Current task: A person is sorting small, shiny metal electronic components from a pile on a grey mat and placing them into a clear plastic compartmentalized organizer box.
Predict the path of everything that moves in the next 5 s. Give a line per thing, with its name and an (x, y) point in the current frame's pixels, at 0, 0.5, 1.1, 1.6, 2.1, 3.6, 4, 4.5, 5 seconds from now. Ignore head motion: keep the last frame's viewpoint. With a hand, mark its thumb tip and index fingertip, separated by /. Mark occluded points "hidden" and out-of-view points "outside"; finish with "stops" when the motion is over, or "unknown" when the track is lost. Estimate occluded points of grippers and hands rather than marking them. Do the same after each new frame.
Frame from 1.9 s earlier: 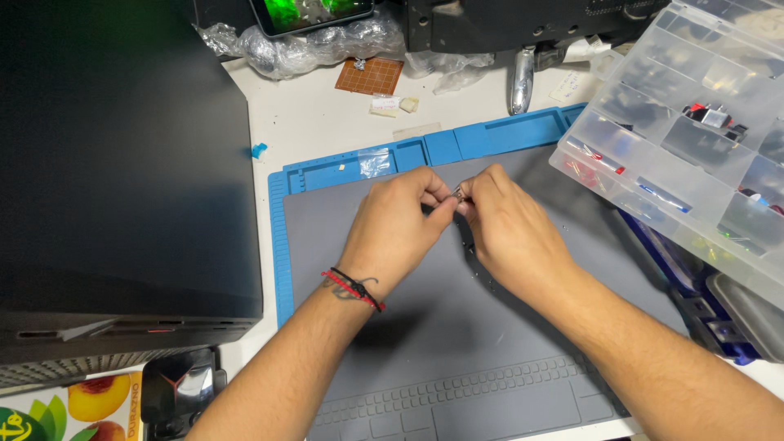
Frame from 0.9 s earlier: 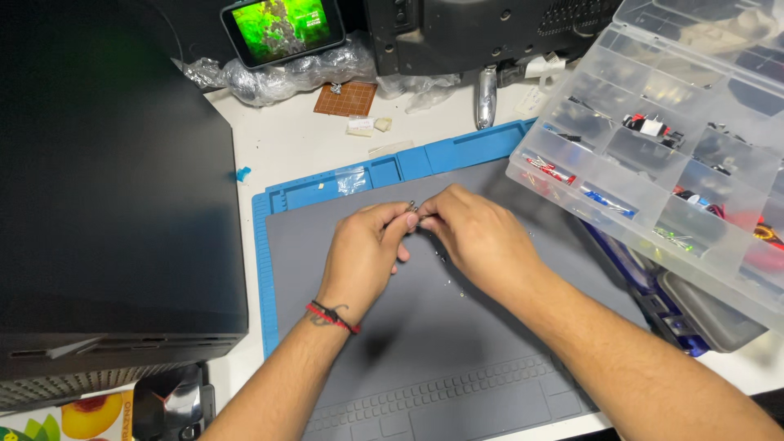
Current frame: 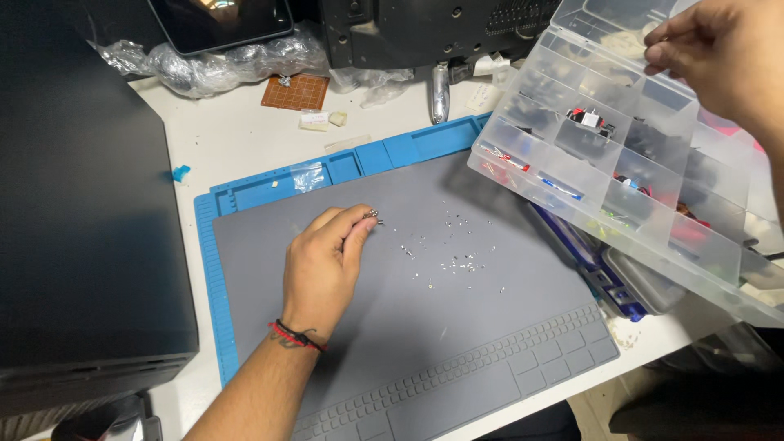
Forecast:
bunch of small metal screws: (372, 214) (376, 216) (408, 240) (401, 239) (406, 244) (392, 233) (393, 234) (399, 237) (422, 260)
left hand: (369, 229)/(375, 225) (371, 230)/(379, 227) (405, 254)/(415, 261) (408, 256)/(413, 243) (402, 256)/(413, 246) (391, 251)/(390, 233) (390, 251)/(389, 233) (392, 256)/(393, 225) (419, 278)/(409, 221)
right hand: (654, 55)/(653, 51) (643, 59)/(641, 35) (420, 280)/(416, 232) (409, 256)/(409, 254) (419, 251)/(410, 232) (639, 64)/(639, 70) (640, 70)/(635, 71) (597, 160)/(591, 138) (430, 277)/(417, 255)

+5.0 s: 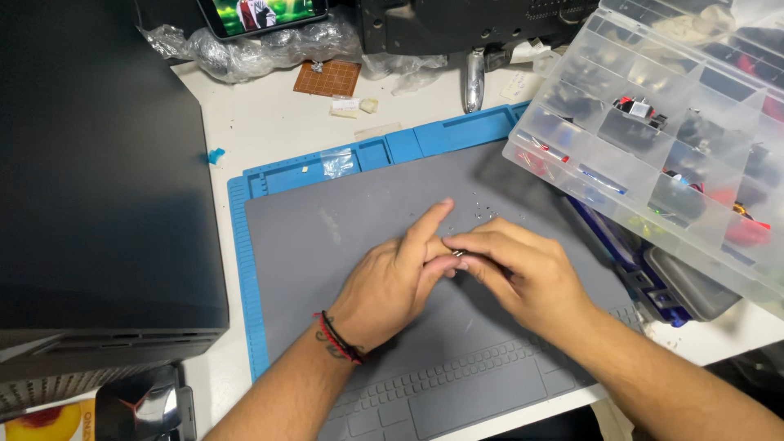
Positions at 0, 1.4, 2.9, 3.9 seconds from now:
left hand: (452, 270)/(445, 211) (431, 246)/(429, 247) (461, 272)/(454, 268) (417, 230)/(424, 227)

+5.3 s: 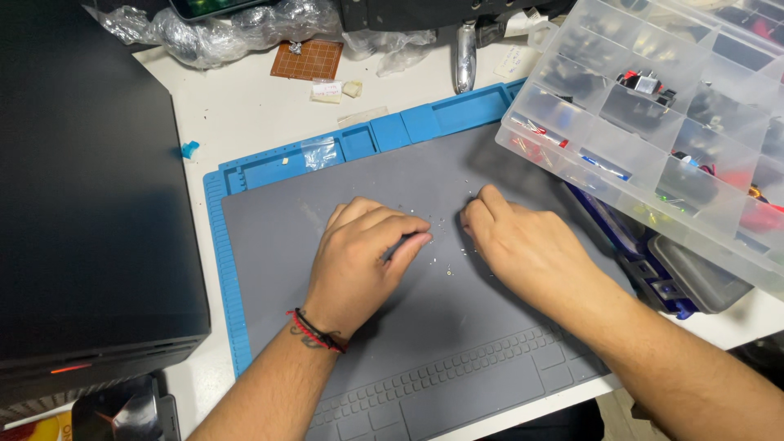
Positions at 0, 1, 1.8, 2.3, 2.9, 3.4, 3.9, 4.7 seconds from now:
left hand: (424, 241)/(428, 235) (431, 245)/(429, 244) (421, 246)/(433, 240) (441, 265)/(433, 264) (453, 283)/(467, 289) (439, 265)/(442, 247) (434, 259)/(434, 246) (424, 253)/(428, 247)
right hand: (477, 234)/(487, 233) outside (780, 51)/(754, 44) unknown

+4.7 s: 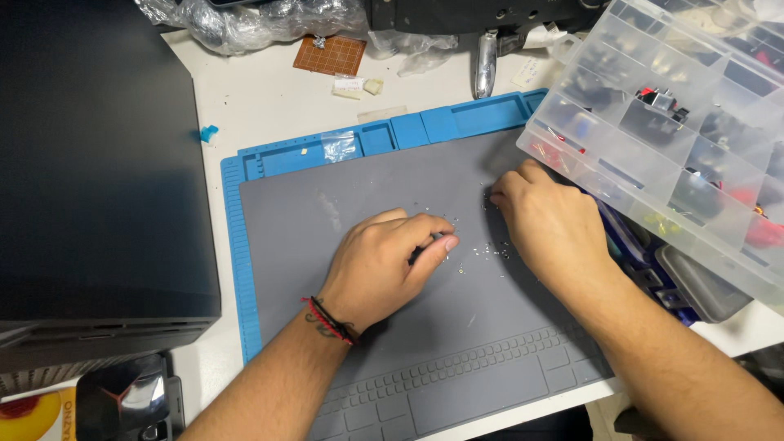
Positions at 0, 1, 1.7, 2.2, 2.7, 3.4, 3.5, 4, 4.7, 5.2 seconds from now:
right hand: (507, 209)/(511, 205) (496, 215)/(503, 211) (499, 206)/(509, 202) (558, 257)/(570, 246) (782, 93)/outside (750, 89)/(774, 74) (743, 88)/(773, 69) outside (513, 289)/(512, 276) (517, 250)/(530, 247)

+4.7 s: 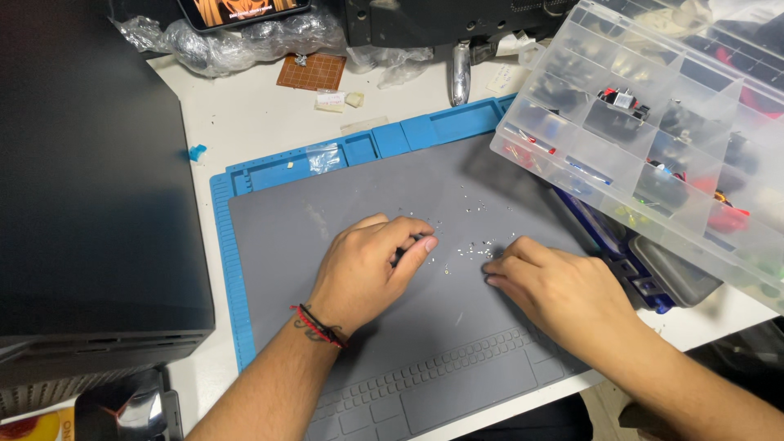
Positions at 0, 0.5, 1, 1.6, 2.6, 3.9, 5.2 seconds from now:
left hand: (430, 248)/(430, 246) (429, 248)/(426, 248) (428, 248)/(426, 242) (427, 247)/(426, 246) (430, 247)/(428, 245) (452, 268)/(460, 269) (410, 245)/(414, 251)
right hand: (496, 288)/(494, 276) (496, 250)/(509, 247) (488, 241)/(485, 235) (491, 240)/(486, 235) (490, 243)/(499, 238) (464, 268)/(462, 261) (487, 252)/(498, 246)

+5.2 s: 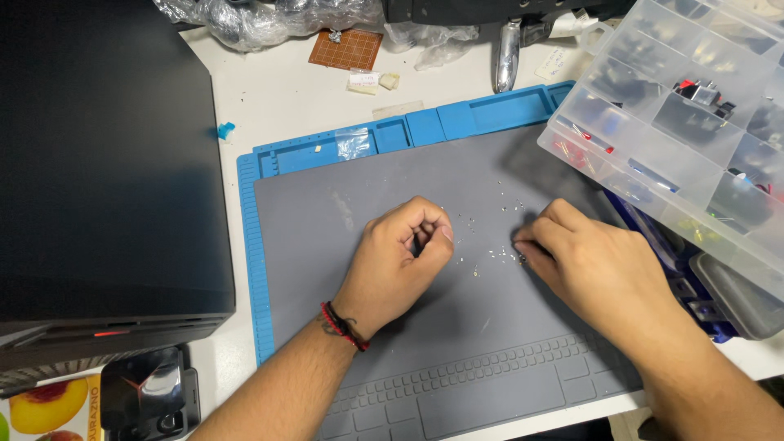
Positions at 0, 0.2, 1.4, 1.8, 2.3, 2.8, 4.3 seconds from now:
right hand: (523, 255)/(536, 249) (533, 249)/(545, 240) (529, 251)/(538, 237) (531, 253)/(541, 249) (525, 252)/(521, 243) (495, 277)/(483, 271) outside

